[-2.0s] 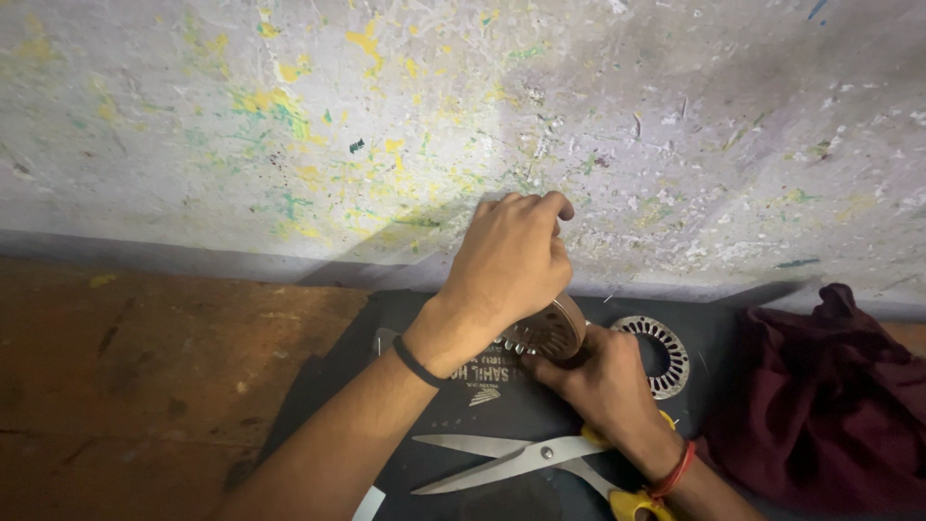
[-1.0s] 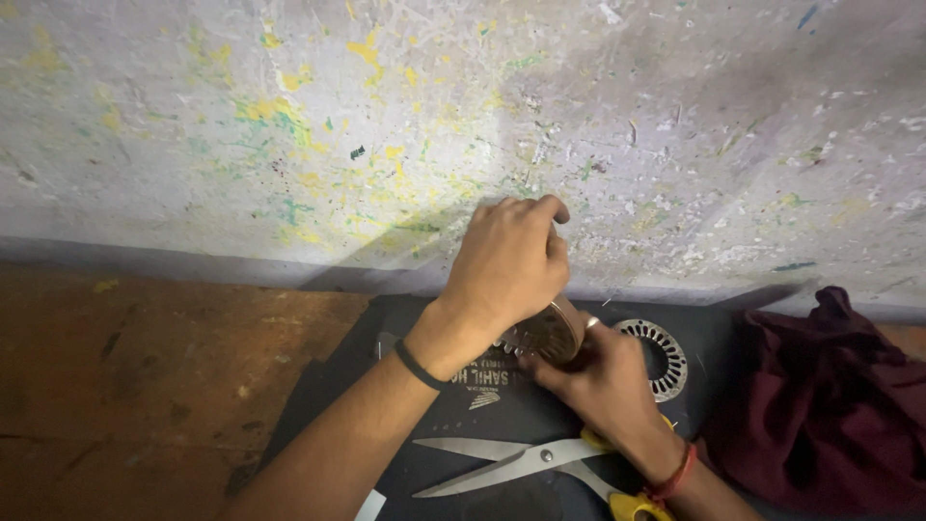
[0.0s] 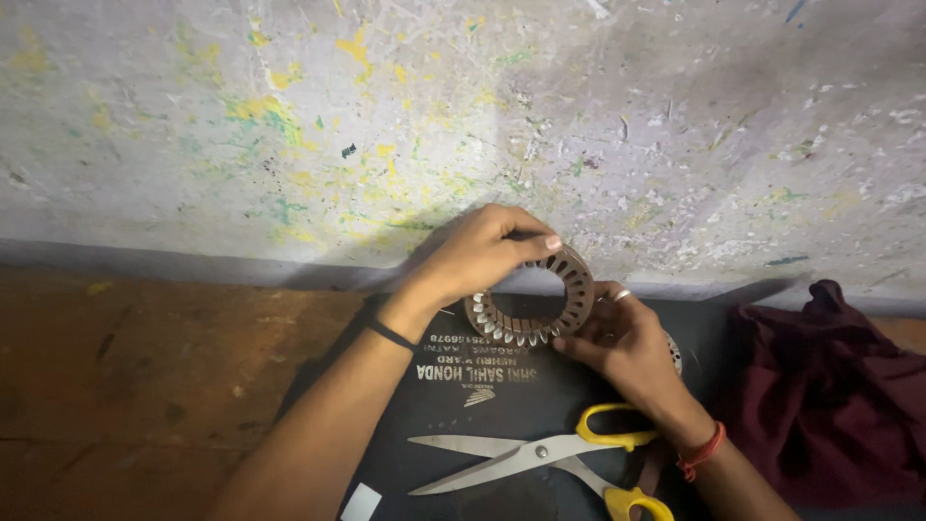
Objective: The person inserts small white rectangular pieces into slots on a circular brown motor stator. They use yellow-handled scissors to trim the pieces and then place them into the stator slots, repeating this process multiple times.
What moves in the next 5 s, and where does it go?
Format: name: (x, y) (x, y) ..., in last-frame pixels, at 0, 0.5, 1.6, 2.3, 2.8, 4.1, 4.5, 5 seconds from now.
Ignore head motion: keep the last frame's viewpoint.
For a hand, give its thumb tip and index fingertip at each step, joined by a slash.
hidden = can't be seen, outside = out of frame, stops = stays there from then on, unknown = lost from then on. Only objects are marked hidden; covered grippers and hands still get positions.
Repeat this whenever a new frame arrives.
left hand: (556, 246)/(557, 243) (549, 239)/(558, 245) (544, 243)/(556, 250) (546, 245)/(559, 250) (549, 247)/(562, 252) (560, 249)/(569, 250) (565, 252)/(577, 247) (562, 257)/(594, 226)
right hand: (560, 344)/(574, 300) (557, 335)/(576, 289) (553, 340)/(574, 278) (557, 341)/(579, 293) (558, 342)/(579, 281) (566, 348)/(584, 281) (607, 322)/(630, 278) outside/(381, 506)

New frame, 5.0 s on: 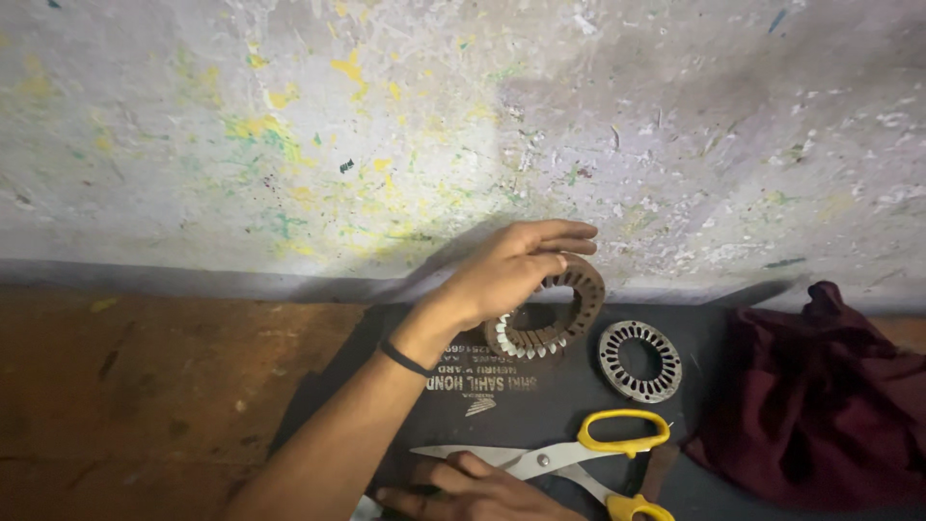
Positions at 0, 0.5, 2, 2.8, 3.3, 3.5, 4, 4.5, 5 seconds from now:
brown motor stator: (544, 305) (551, 306) (546, 301) (571, 312) (566, 305) (565, 308) (549, 326) (552, 321) (556, 322)
small white rectangular piece: (368, 508) (383, 507) (581, 329) (571, 331) (572, 331) (569, 332) (561, 327) (546, 343) (544, 343)
left hand: (564, 263)/(595, 233) (564, 266)/(592, 240) (570, 276)/(580, 253) (595, 290)/(609, 264) (569, 272)/(564, 256) (572, 279)/(571, 263) (563, 293)/(559, 279) (569, 280)/(564, 273) (579, 276)/(567, 275)
right hand: outside/(387, 514) outside/(397, 516) (585, 346)/(590, 330) (575, 353)/(580, 337) (595, 349)/(574, 323) (592, 349)/(575, 329) (590, 341)/(578, 319) (566, 363)/(553, 348) (562, 363)/(556, 349)

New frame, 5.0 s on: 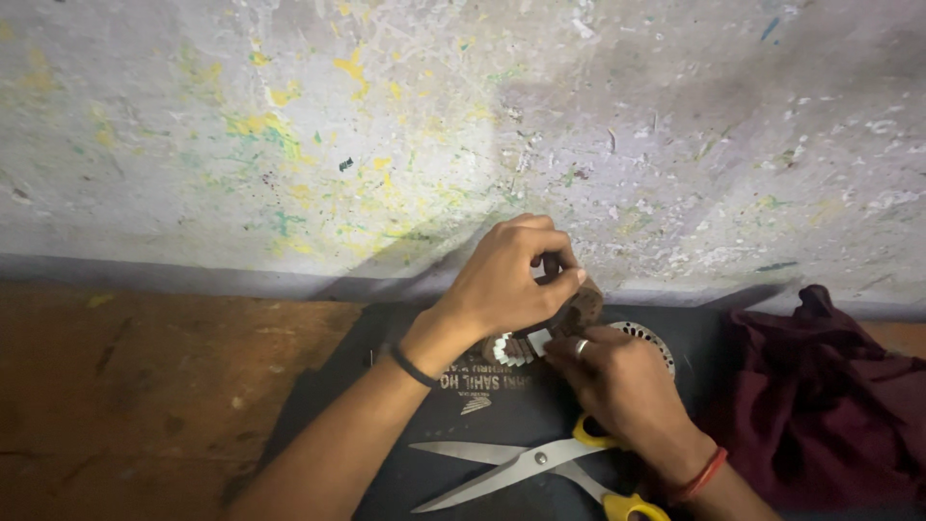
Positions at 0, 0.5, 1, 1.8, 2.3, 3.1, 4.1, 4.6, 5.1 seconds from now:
brown motor stator: (553, 321) (542, 341) (536, 341) (552, 330) stops
yellow-handled scissors: (540, 457) (540, 457) (540, 457) (540, 457) (545, 469) (631, 275) stops
small white rectangular piece: (540, 342) (627, 296) (611, 275) (590, 244) (576, 236) (584, 231) stops
left hand: (575, 276)/(564, 274) (586, 292)/(616, 267) (605, 273)/(603, 267) (581, 256)/(604, 220) (589, 240)/(586, 240) (574, 243)/(588, 228) (584, 245)/(592, 244) (590, 241)/(591, 241) (579, 246)/(592, 237)
right hand: (557, 362)/(552, 348) (638, 308)/(643, 295) (628, 309)/(639, 291) (625, 476)/(593, 392) (652, 506)/(603, 414) (588, 368)/(636, 280) (587, 363)/(639, 282) stops

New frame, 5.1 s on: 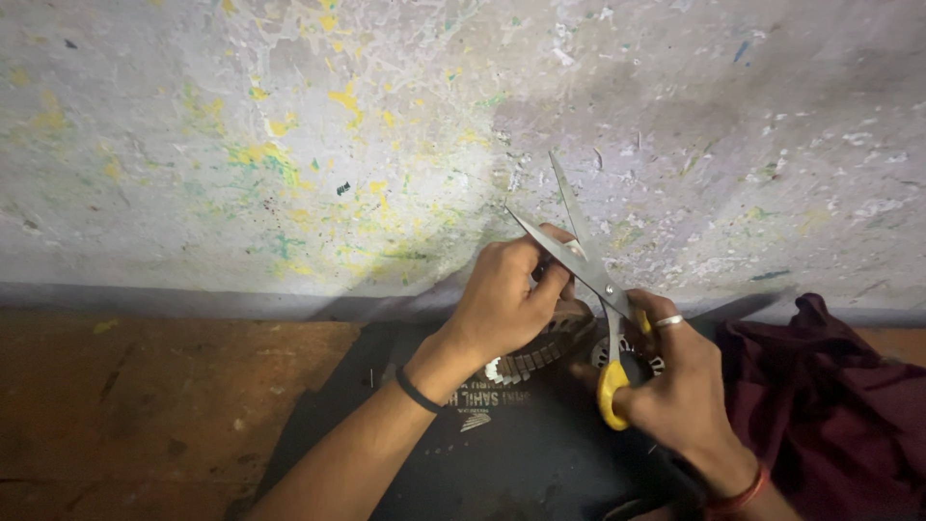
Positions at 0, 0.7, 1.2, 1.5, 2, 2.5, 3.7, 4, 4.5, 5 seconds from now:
yellow-handled scissors: (609, 289) (613, 287) (614, 287) (615, 286) (644, 279) (603, 291) stops
small white rectangular piece: (573, 247) hidden hidden hidden (571, 243) (557, 234) (566, 236) stops
left hand: (565, 262)/(578, 253) (562, 258)/(574, 259) (564, 256)/(567, 267) (562, 257)/(565, 268) (578, 242)/(566, 246) (547, 239)/(545, 221) (565, 255)/(568, 232) (563, 254)/(574, 255) (563, 259)/(575, 263) (566, 257)/(573, 267)
right hand: (580, 371)/(625, 293) (591, 368)/(635, 292) (634, 376)/(644, 293) (642, 377)/(646, 295) (603, 349)/(648, 290) (579, 372)/(615, 296) stops

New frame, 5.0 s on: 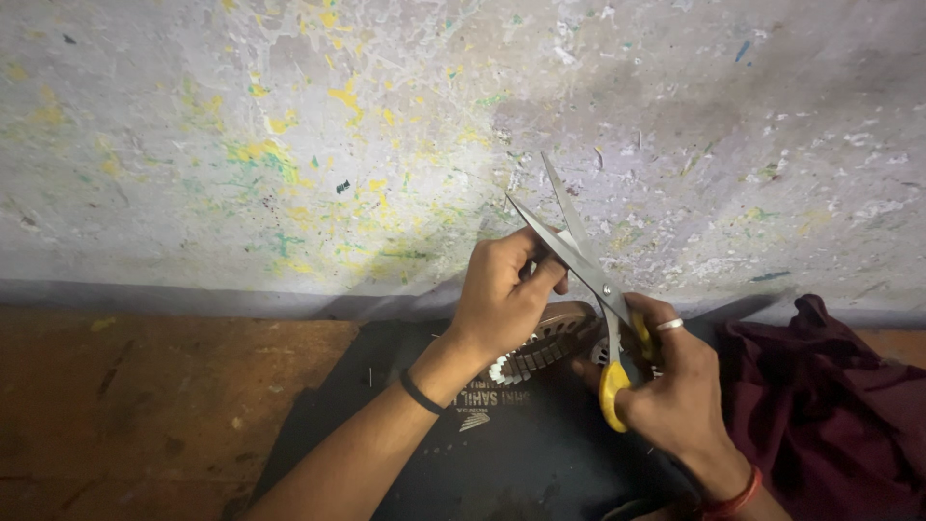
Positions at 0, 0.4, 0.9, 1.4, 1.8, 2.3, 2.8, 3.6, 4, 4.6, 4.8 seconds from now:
left hand: (567, 257)/(573, 267) (567, 250)/(573, 262) (563, 250)/(570, 265) (564, 249)/(577, 263) (562, 256)/(573, 274) (562, 254)/(573, 270) (562, 252)/(574, 272) (560, 246)/(572, 268) (560, 229)/(569, 218) (564, 245)/(568, 254) (558, 247)/(572, 246)
right hand: (579, 368)/(620, 302) (590, 370)/(628, 301) (599, 366)/(632, 300) (578, 372)/(618, 304) (582, 372)/(617, 307) (589, 368)/(626, 305) (590, 367)/(627, 302) (596, 362)/(629, 305) (588, 363)/(628, 302) stops

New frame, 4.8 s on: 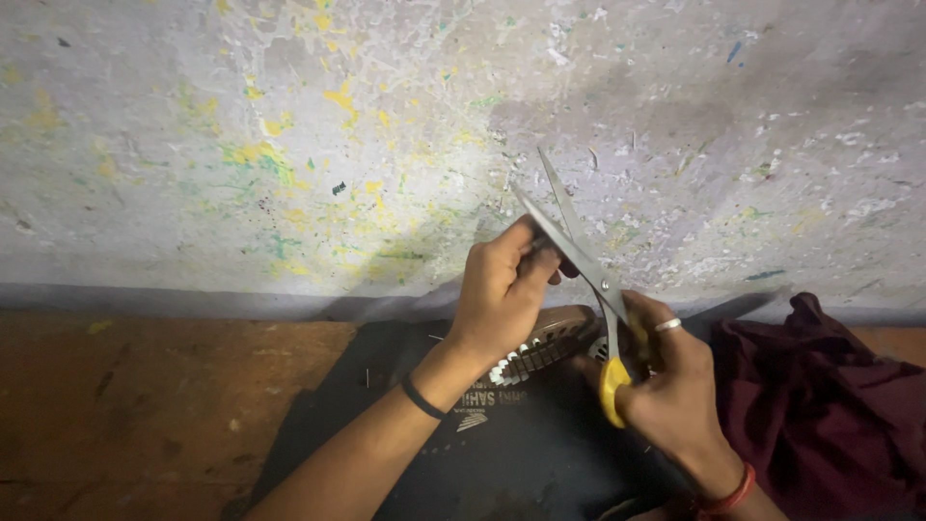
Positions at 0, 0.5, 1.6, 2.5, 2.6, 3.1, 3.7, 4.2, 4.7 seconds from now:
yellow-handled scissors: (605, 284) (607, 285) (608, 286) (610, 285) (610, 284) (611, 283) (625, 290) (605, 285) (609, 280)
left hand: (555, 247)/(569, 246) (563, 248)/(575, 249) (567, 246)/(576, 252) (565, 241)/(574, 251) (565, 240)/(572, 252) (565, 242)/(572, 254) (559, 231)/(569, 227) (551, 230)/(554, 229) (566, 247)/(560, 258)
right hand: (580, 363)/(619, 295) (581, 367)/(620, 295) (585, 366)/(623, 300) (609, 364)/(631, 298) (615, 364)/(631, 298) (630, 367)/(637, 295) (593, 367)/(636, 306) (587, 368)/(619, 299) (591, 360)/(625, 291)

